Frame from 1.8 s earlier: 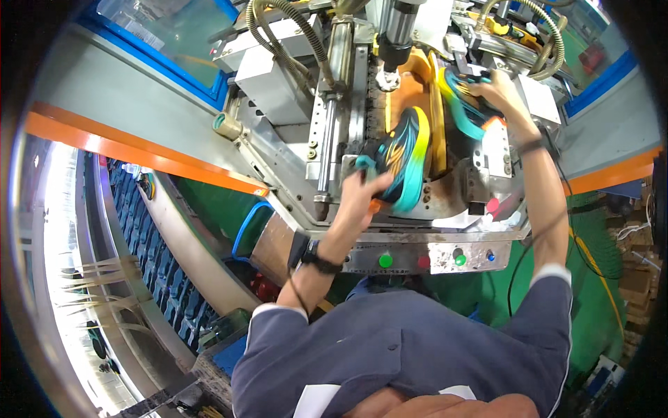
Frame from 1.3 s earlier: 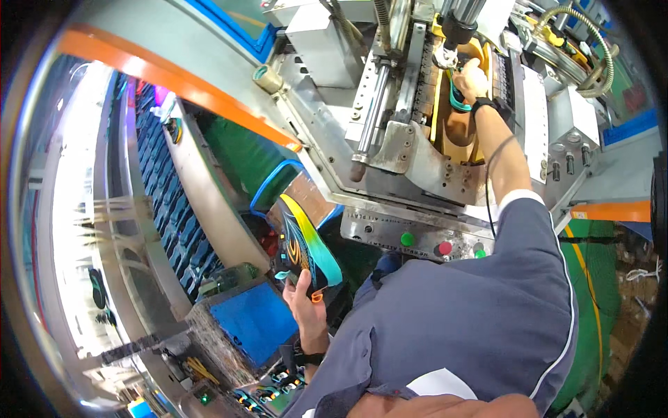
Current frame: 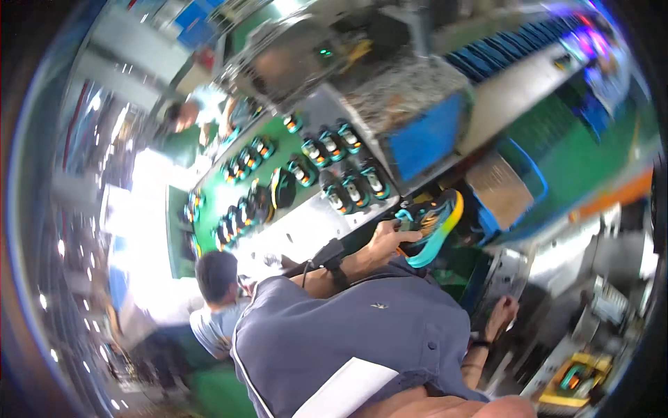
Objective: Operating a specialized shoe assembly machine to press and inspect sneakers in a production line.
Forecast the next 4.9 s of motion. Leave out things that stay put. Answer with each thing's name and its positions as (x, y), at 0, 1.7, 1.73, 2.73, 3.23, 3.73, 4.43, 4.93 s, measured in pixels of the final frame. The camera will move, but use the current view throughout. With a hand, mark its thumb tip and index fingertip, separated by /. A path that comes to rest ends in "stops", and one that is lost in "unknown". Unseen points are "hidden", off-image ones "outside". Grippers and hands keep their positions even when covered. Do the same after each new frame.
black sneaker with yellow-teal sole: (430, 227) hidden hidden hidden (295, 168) (295, 168) hidden hidden
black sneaker with yellow-teal sole: hidden hidden hidden hidden outside (408, 79) (406, 81) (402, 78)
left hand: (420, 235)/(416, 231) (225, 8)/(223, 8) outside outside outside (383, 62)/(378, 49) (401, 86)/(391, 55) (396, 81)/(390, 53)
right hand: (505, 298)/(508, 298) (469, 81)/(472, 92) (468, 81)/(470, 89) (447, 73)/(447, 71) (456, 67)/(458, 62) (417, 96)/(430, 78) (409, 111)/(426, 89) (407, 107)/(426, 84)

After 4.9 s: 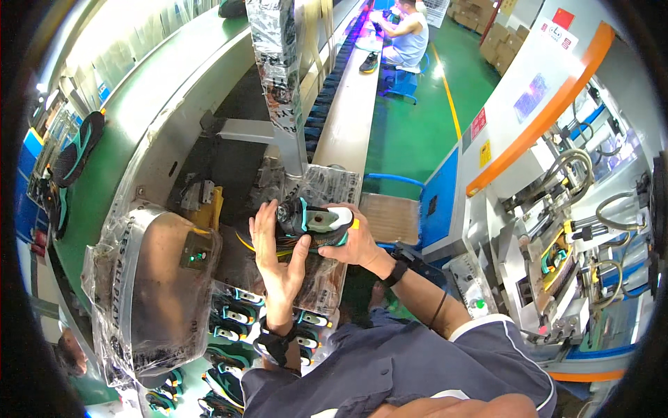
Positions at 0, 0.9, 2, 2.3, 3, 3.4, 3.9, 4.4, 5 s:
black sneaker with teal sole: (554, 258) (554, 258) (554, 258) (554, 258) (554, 258) (554, 258) (552, 250) (535, 258) (480, 281)
black sneaker with yellow-teal sole: (301, 225) (300, 226) (289, 226) (286, 223) (469, 237) (556, 302) (567, 322) (546, 258) (550, 253)
left hand: (305, 236)/(276, 205) (306, 234)/(276, 204) (274, 250)/(271, 242) (285, 249)/(289, 251) (473, 263)/(465, 240) (552, 267)/(544, 266) (546, 261)/(543, 247) (528, 267)/(517, 256) (477, 295)/(468, 287)
right hand: (320, 248)/(325, 210) (320, 248)/(328, 207) (308, 236)/(285, 188) (305, 233)/(287, 195) (491, 276)/(506, 242) (556, 312)/(564, 306) (570, 328)/(576, 328) (556, 251)/(561, 254) (510, 273)/(510, 268)

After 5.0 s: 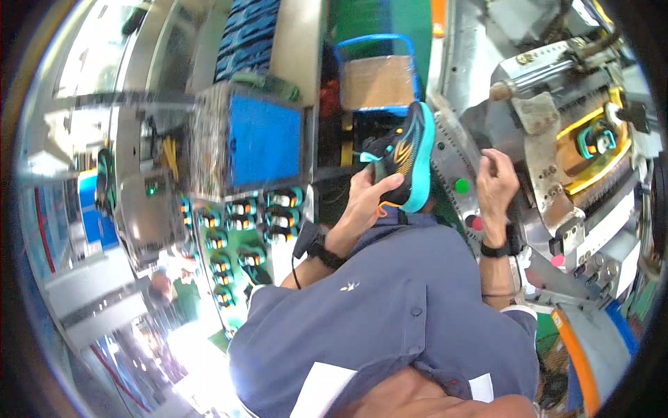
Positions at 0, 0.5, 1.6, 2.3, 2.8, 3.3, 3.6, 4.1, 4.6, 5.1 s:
black sneaker with teal sole: (404, 159) (355, 206) (254, 240) stops
black sneaker with teal sole: (103, 169) (103, 169) (103, 169) (103, 169) (104, 167) (126, 157) (205, 123) (215, 140) (198, 138) (193, 145)
left hand: (398, 178)/(397, 165) (352, 214)/(354, 210) (218, 258)/(212, 261) (107, 179)/(94, 179) (106, 169)/(103, 171) (139, 190)/(116, 173) (203, 154)/(181, 130) (219, 173)/(204, 164) (215, 156)/(202, 154) (215, 162)/(210, 163)
right hand: (494, 153)/(497, 145) (459, 149)/(460, 143) (412, 139)/(417, 134) (399, 163)/(400, 162) (402, 158)/(404, 157) (228, 110)/(233, 93) (239, 134)/(233, 104) (246, 131)/(245, 105) (196, 131)/(182, 104) (198, 136)/(184, 124)

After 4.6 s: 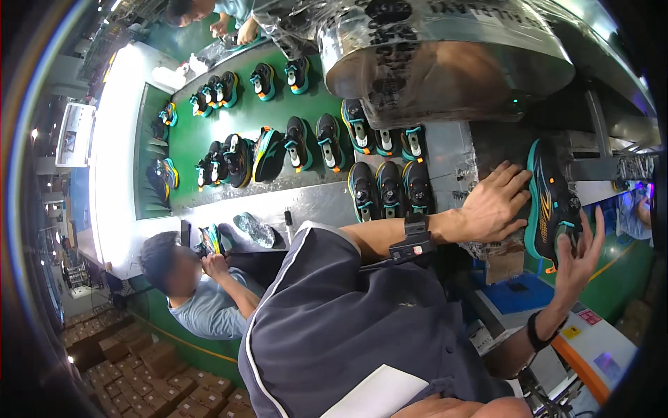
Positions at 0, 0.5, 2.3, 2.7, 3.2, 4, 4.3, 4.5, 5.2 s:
black sneaker with yellow-teal sole: hidden hidden outside (512, 367) (465, 347) (352, 185) (321, 110) (321, 80) hidden
black sneaker with teal sole: (551, 207) (545, 195) outside (470, 412) (474, 416) stops
left hand: (523, 223)/(527, 192) (514, 219)/(517, 212) outside/(470, 417) (502, 373)/(511, 359) (451, 355)/(454, 340) (348, 199)/(343, 189) (324, 114)/(322, 118) (320, 84)/(320, 85) outside
right hand: (566, 234)/(595, 210) (552, 202)/(571, 179) outside (477, 415)/outside (465, 358)/(466, 355) (493, 343)/(495, 342) (540, 301)/(544, 297) (549, 265)/(554, 263) (534, 240)/(547, 256)

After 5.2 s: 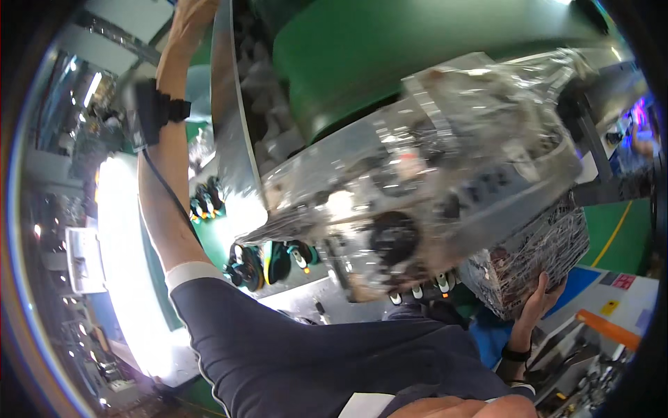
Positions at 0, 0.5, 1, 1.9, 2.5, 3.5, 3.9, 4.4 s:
black sneaker with teal sole: hidden outside (595, 154) (560, 249) (555, 244) outside outside outside
left hand: outside/(204, 7) outside (577, 190)/(614, 144) (530, 247)/(537, 203) (529, 249)/(534, 201) (530, 417)/(538, 405) outside/(545, 406) outside/(537, 413)
right hand: (550, 270)/(566, 272) (538, 270)/(556, 268) (527, 275)/(555, 261) (554, 256)/(581, 213) (554, 250)/(569, 230) outside outside outside

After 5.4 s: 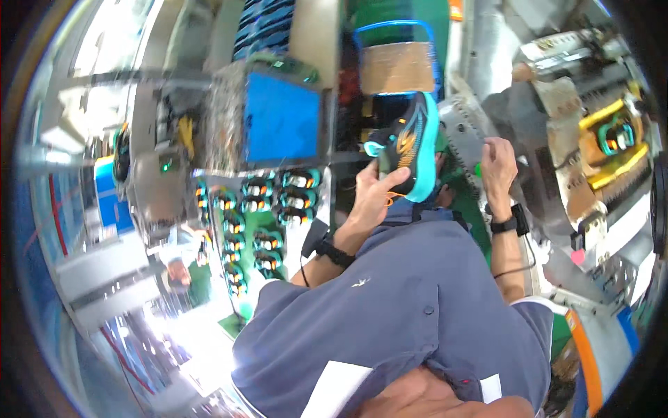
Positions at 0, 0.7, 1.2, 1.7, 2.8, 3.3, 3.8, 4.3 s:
black sneaker with teal sole: (409, 148) (260, 231) (261, 222) (259, 218) (259, 218) (259, 218) (259, 218) hidden
black sneaker with yellow-teal sole: hidden hidden hidden (140, 165) (156, 136) (271, 135) (272, 103) (269, 124)
left hand: (404, 170)/(403, 154) (285, 229)/(287, 230) (279, 216)/(278, 223) (195, 249)/(194, 249) (112, 164)/(116, 158) (195, 139)/(197, 131) (201, 130)/(202, 126) (200, 135)/(197, 130)
right hand: (491, 145)/(492, 140) (488, 137)/(492, 133) (472, 121)/(486, 114) (272, 88)/(266, 81) (207, 125)/(207, 84) (224, 154)/(214, 123) (215, 149)/(193, 138) (211, 150)/(199, 133)

